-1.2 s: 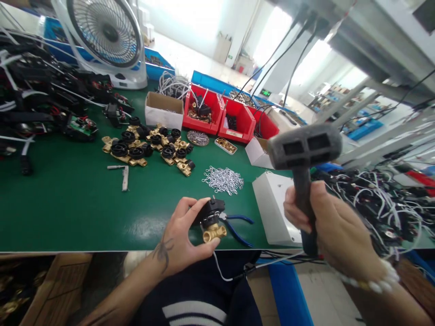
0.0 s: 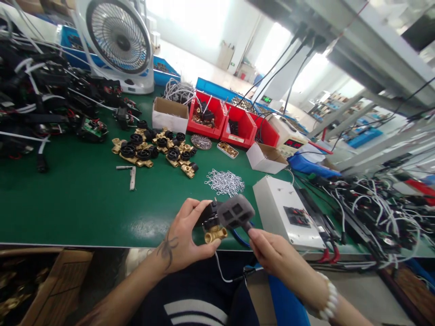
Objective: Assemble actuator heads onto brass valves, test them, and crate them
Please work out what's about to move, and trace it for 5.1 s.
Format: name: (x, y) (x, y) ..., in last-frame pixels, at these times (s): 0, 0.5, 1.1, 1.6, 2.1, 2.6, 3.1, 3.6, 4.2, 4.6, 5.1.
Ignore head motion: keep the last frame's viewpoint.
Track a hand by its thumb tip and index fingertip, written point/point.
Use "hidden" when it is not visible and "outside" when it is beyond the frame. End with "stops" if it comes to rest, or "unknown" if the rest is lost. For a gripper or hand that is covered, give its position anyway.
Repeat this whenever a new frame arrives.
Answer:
dark rubber mallet: hidden (321, 192) (268, 207) (240, 220) (282, 206) (231, 222) (262, 203) (232, 219) (248, 205) (231, 218) (273, 201)

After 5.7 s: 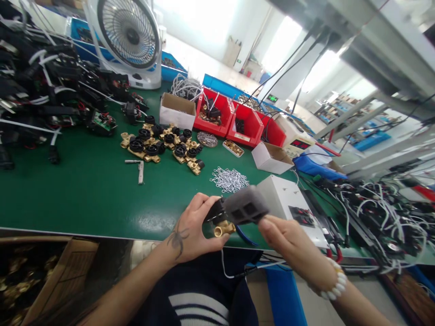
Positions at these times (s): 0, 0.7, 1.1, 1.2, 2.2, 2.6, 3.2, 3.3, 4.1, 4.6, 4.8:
dark rubber mallet: (249, 209) (251, 206) (240, 210) (242, 211) (293, 220) (262, 219) (269, 214) (244, 221) (260, 180) (239, 159) (241, 160)
black actuator head on brass valve: (220, 218) (219, 216) (225, 226) (226, 227) (227, 220) (226, 219) (224, 218) (220, 219) (223, 217) (237, 223) (243, 221)
left hand: (224, 232)/(225, 202) (224, 230)/(221, 200) (227, 231)/(220, 219) (228, 232)/(221, 220) (227, 234)/(220, 223) (226, 233)/(218, 222) (225, 232)/(217, 221) (225, 232)/(217, 221) (223, 232)/(216, 217) (234, 240)/(236, 216) (238, 238)/(242, 217)
right hand: (256, 217)/(268, 242) (247, 223)/(256, 238) (230, 235)/(232, 231) (230, 233)/(230, 229) (277, 221)/(276, 255) (268, 221)/(269, 253) (265, 219)/(268, 249) (259, 222)/(265, 250) (261, 191)/(267, 206) (246, 164)/(245, 162) (254, 164)/(247, 162)

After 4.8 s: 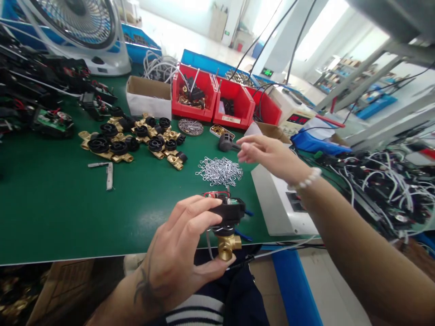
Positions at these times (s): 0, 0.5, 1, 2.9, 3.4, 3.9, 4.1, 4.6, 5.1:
black actuator head on brass valve: (226, 224) (268, 233) (264, 235) hidden hidden hidden (266, 202) (270, 206) (255, 203)
left hand: (223, 244)/(221, 221) (252, 239)/(258, 238) (258, 228)/(247, 198) unknown
right hand: (240, 150)/(234, 148) (273, 241)/(271, 198) (273, 251)/(268, 199) unknown

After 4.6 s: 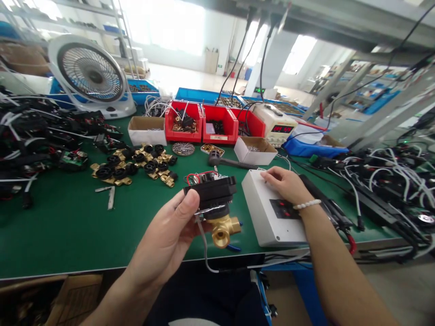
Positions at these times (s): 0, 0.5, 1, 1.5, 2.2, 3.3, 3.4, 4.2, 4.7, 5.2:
black actuator head on brass valve: (215, 206) (212, 206) (207, 208) (201, 209) (168, 226) (166, 225) (166, 225) (190, 223) (214, 211) (216, 217)
left hand: (198, 189)/(214, 185) (192, 189)/(216, 190) (188, 189)/(215, 194) (190, 190)/(214, 198) (188, 192)/(200, 203) (182, 195)/(199, 202) (182, 195)/(199, 202) (187, 190)/(217, 214) (211, 212)/(202, 179) (222, 223)/(206, 185)

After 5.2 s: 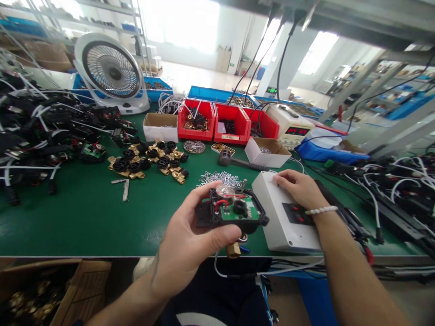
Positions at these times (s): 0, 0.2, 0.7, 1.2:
black actuator head on brass valve: (232, 216) (230, 214) (231, 221) (222, 217)
left hand: (240, 223)/(222, 184) (241, 219)/(222, 189) (229, 208)/(225, 195) (205, 191)/(221, 190)
right hand: (274, 177)/(275, 182) (274, 177)/(275, 182) (277, 174)/(278, 178) (278, 258)/(273, 257)

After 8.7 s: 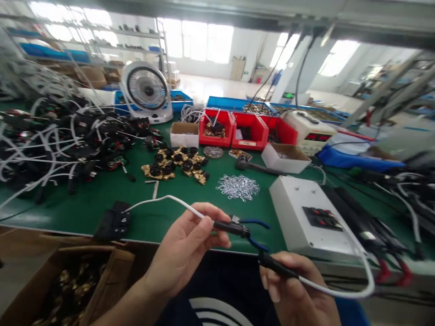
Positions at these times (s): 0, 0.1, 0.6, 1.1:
black actuator head with white cable: (113, 223) (126, 227) (136, 227) (137, 225)
left hand: (212, 216)/(219, 216) (230, 226)/(233, 221) (236, 230)/(236, 225) (235, 232)/(238, 227)

